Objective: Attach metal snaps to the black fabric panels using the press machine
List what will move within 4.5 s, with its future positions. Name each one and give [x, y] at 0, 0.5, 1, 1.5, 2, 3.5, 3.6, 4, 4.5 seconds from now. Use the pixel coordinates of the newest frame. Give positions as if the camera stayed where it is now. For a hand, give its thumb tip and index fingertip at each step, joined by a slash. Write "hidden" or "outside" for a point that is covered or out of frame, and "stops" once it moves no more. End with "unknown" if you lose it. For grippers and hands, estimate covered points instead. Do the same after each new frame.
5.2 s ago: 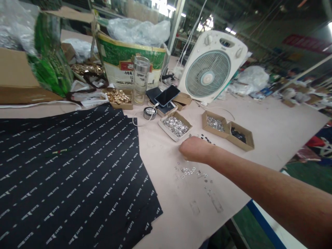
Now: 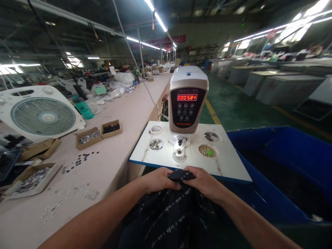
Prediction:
black printed fabric panel: [171, 214] [173, 195] [183, 180] [182, 178] [180, 178] hidden hidden hidden hidden
left hand: [180, 189]/[182, 186] [180, 173]/[182, 172] [180, 151]/[180, 152] [179, 149]/[178, 151] [177, 150]/[174, 151] outside outside outside unknown
right hand: [181, 178]/[181, 179] [181, 164]/[180, 168] [182, 145]/[183, 148] stops

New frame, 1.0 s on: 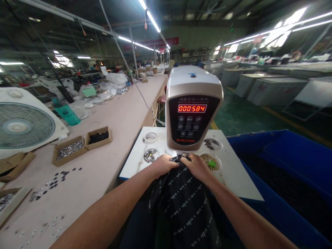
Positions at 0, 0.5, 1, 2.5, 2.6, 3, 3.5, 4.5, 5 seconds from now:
black printed fabric panel: [184, 204] [182, 199] [179, 199] hidden hidden hidden hidden hidden hidden
left hand: [178, 166]/[179, 167] [177, 163]/[176, 165] [175, 164]/[171, 165] unknown

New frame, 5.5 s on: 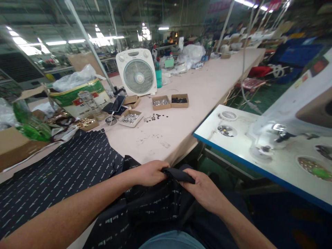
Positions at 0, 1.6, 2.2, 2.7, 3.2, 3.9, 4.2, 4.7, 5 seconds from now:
black printed fabric panel: [148, 206] [175, 183] hidden hidden [190, 174] [193, 212] [195, 214] [194, 215] [195, 219]
small black snap cap: [168, 116] [168, 116] [168, 116] [168, 116] [174, 128] [204, 208] [204, 210] [202, 211] hidden
left hand: [165, 176]/[168, 179] [181, 177]/[183, 177] unknown
right hand: [182, 182]/[181, 184] [186, 168]/[187, 166] [176, 131]/[175, 130] [170, 116]/[169, 118] [175, 129]/[176, 131] [205, 215]/[203, 210] [206, 217]/[201, 207] [206, 216]/[198, 204] [213, 222]/[198, 205]

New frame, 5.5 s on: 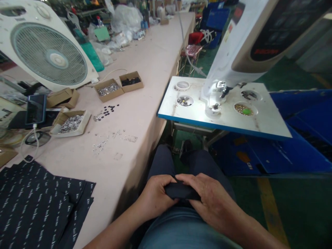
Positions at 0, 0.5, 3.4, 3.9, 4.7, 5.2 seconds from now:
black printed fabric panel: [179, 192] [173, 197] hidden hidden [221, 134] [218, 128]
left hand: [175, 197]/[178, 194] [182, 202]/[178, 196] unknown
right hand: [191, 197]/[174, 179] [183, 194]/[175, 179] [229, 94]/[233, 96] [230, 109]/[224, 105] [228, 107]/[224, 112] [224, 101]/[220, 103]

